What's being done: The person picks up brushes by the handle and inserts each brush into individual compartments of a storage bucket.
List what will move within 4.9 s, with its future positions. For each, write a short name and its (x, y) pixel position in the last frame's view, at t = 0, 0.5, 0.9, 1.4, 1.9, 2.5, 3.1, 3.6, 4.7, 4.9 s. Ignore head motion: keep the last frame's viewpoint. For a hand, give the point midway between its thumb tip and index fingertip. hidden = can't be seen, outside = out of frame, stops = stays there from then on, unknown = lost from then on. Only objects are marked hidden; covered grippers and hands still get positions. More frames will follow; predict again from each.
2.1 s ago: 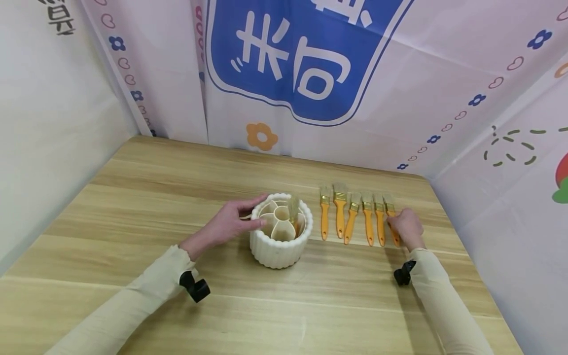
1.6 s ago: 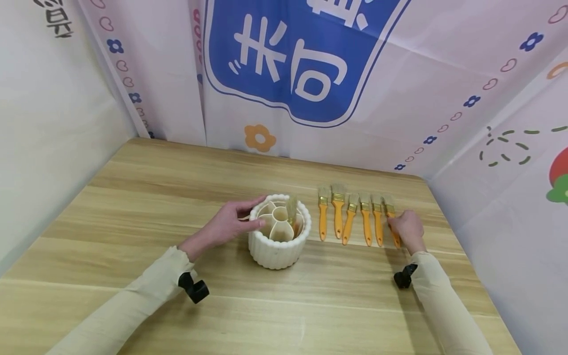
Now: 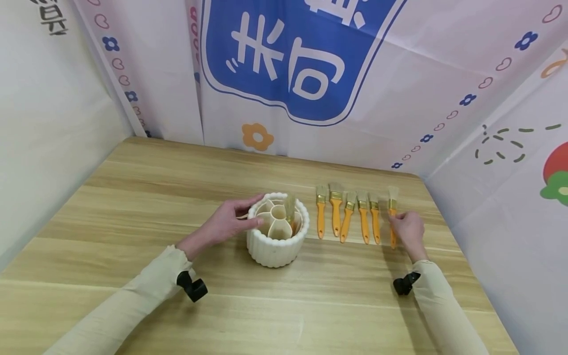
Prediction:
orange-handled paintbrush: (393, 215) (393, 213) (392, 211) (394, 209) (395, 208) (393, 207) (388, 205) (383, 205) (374, 205) (371, 205)
right hand: (383, 219) (384, 218) (383, 217) (384, 215) (385, 214) (382, 213) (378, 211) (374, 211) (364, 210) (362, 211)

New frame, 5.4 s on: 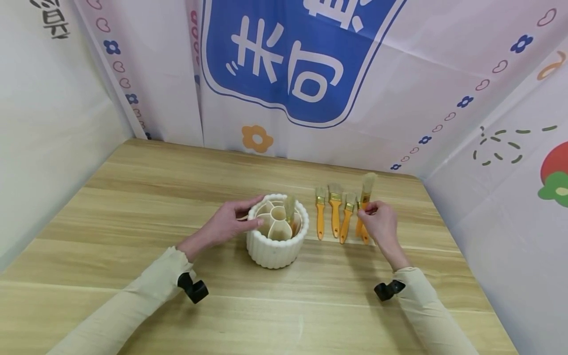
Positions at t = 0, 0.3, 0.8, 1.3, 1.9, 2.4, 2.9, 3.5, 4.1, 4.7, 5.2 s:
orange-handled paintbrush: (364, 204) (361, 204) (353, 204) (349, 204) (343, 205) (338, 204) (332, 205) (321, 207) (316, 206) (312, 198) (311, 191)
right hand: (354, 211) (352, 210) (345, 210) (340, 210) (334, 212) (328, 212) (322, 212) (312, 213) (307, 213) (303, 207) (302, 199)

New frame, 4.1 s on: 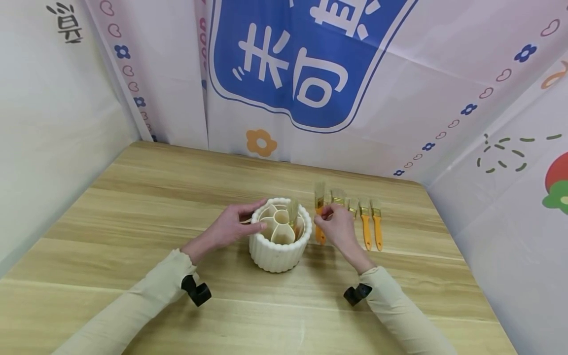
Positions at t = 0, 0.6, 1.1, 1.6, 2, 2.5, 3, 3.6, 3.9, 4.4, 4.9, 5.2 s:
orange-handled paintbrush: (319, 210) (315, 202) (315, 195) (314, 188) (313, 183) (314, 176) (308, 179) (299, 196) (301, 197) (292, 207) stops
right hand: (311, 216) (306, 211) (306, 202) (304, 197) (304, 192) (303, 185) (297, 189) (292, 206) (293, 207) (296, 209) (319, 211) (328, 214)

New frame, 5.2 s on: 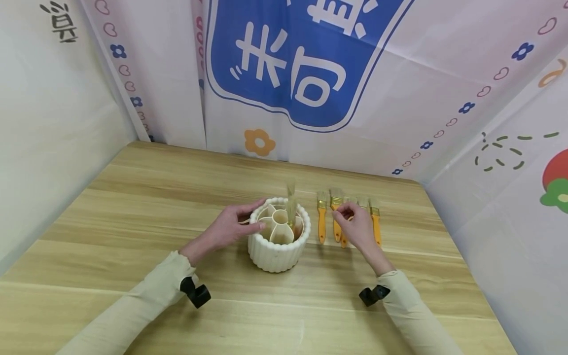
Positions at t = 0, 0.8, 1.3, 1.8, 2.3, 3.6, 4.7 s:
right hand: (327, 213) (339, 216) (347, 218) (354, 221) (359, 222) (373, 224) (372, 227)

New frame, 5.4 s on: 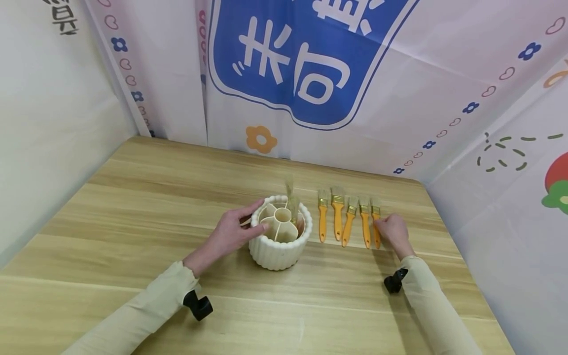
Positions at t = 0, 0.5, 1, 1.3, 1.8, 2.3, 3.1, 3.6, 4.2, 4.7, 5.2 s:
orange-handled paintbrush: (376, 220) (376, 219) (377, 219) (377, 220) (375, 223) (375, 223) (372, 218) (373, 217) (373, 216) (370, 216) (365, 216)
right hand: (371, 226) (368, 222) (369, 221) (370, 222) (369, 227) (368, 228) (363, 223) (363, 221) (362, 220) (360, 220) (355, 220)

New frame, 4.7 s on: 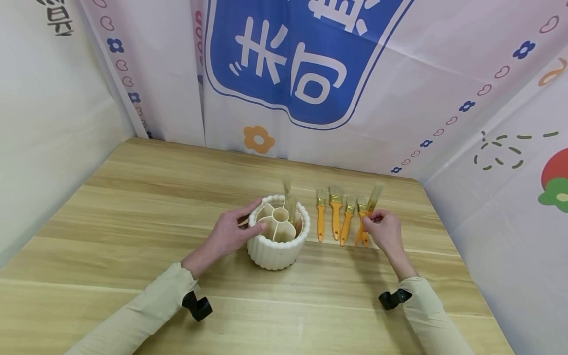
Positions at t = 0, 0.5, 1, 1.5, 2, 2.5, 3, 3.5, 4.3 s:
orange-handled paintbrush: (367, 215) (362, 215) (359, 217) (359, 218) (357, 219) (351, 219) (350, 220) (348, 219) (340, 218)
right hand: (358, 219) (353, 219) (349, 221) (349, 221) (347, 222) (341, 223) (340, 223) (338, 223) (331, 224)

